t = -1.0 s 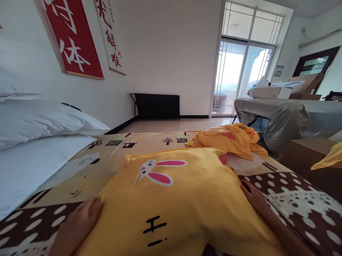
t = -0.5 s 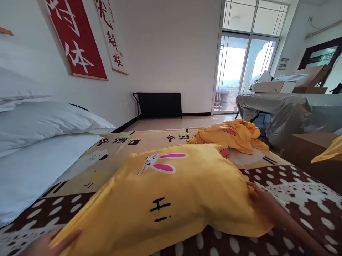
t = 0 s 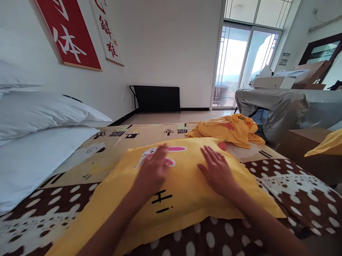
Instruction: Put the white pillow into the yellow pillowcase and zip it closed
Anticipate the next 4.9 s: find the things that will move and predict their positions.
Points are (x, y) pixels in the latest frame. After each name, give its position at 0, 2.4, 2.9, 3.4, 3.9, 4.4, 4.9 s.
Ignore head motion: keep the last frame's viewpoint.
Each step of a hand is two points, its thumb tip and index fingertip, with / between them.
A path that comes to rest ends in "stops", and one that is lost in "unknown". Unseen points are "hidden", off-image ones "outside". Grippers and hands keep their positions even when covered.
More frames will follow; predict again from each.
pillow in yellow bunny pillowcase: (174, 188) (183, 168) (183, 173) (181, 165) (183, 166) (184, 169) (182, 170)
left hand: (165, 163)/(165, 150) (154, 151)/(156, 152) unknown
right hand: (202, 165)/(202, 150) (206, 145)/(205, 145) (218, 148)/(217, 145) (208, 142)/(207, 143) (189, 145)/(189, 149) (211, 147)/(209, 146) (208, 142)/(208, 139)

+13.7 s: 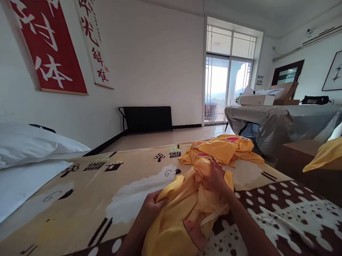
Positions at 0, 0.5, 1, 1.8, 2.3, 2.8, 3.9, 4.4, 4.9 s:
empty yellow bunny pillowcase: (187, 210) (192, 207) (182, 216) (178, 227) (180, 221) (180, 226) (192, 229) (198, 219) (211, 206)
left hand: (170, 196)/(174, 193) (147, 233)/(158, 214) (166, 203)/(169, 188) (174, 208)/(172, 192) (157, 192)/(156, 196) (153, 202)/(151, 214) (185, 224)/(188, 223) unknown
right hand: (205, 175)/(208, 161) (195, 182)/(190, 174) outside (184, 201)/(180, 204) (192, 182)/(188, 182) (196, 182)/(191, 185) (196, 197)/(192, 201) (216, 162)/(215, 164) (247, 152)/(247, 155)

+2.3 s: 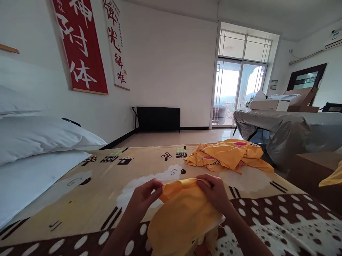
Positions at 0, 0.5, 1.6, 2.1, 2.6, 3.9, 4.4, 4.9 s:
empty yellow bunny pillowcase: (184, 217) (184, 221) (195, 224) (201, 217) (214, 207) (209, 219) (207, 221) (211, 220)
left hand: (165, 187)/(163, 190) (162, 194)/(159, 206) (189, 219)/(191, 218) unknown
right hand: (197, 181)/(193, 181) (201, 182)/(196, 184) (200, 195)/(196, 199) (222, 165)/(221, 167) (254, 158)/(254, 161) (254, 158)/(255, 159) (268, 157)/(267, 158) (269, 158)/(270, 159)

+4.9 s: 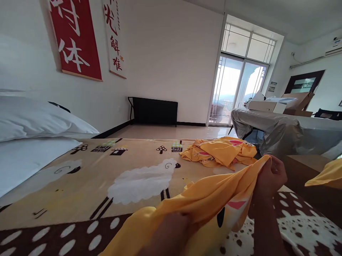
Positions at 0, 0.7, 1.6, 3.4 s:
empty yellow bunny pillowcase: (203, 213) (185, 218) (183, 210) (39, 109)
right hand: (265, 157)/(265, 158) (229, 159)/(229, 160) (230, 159)/(229, 160) (206, 98)/(209, 101)

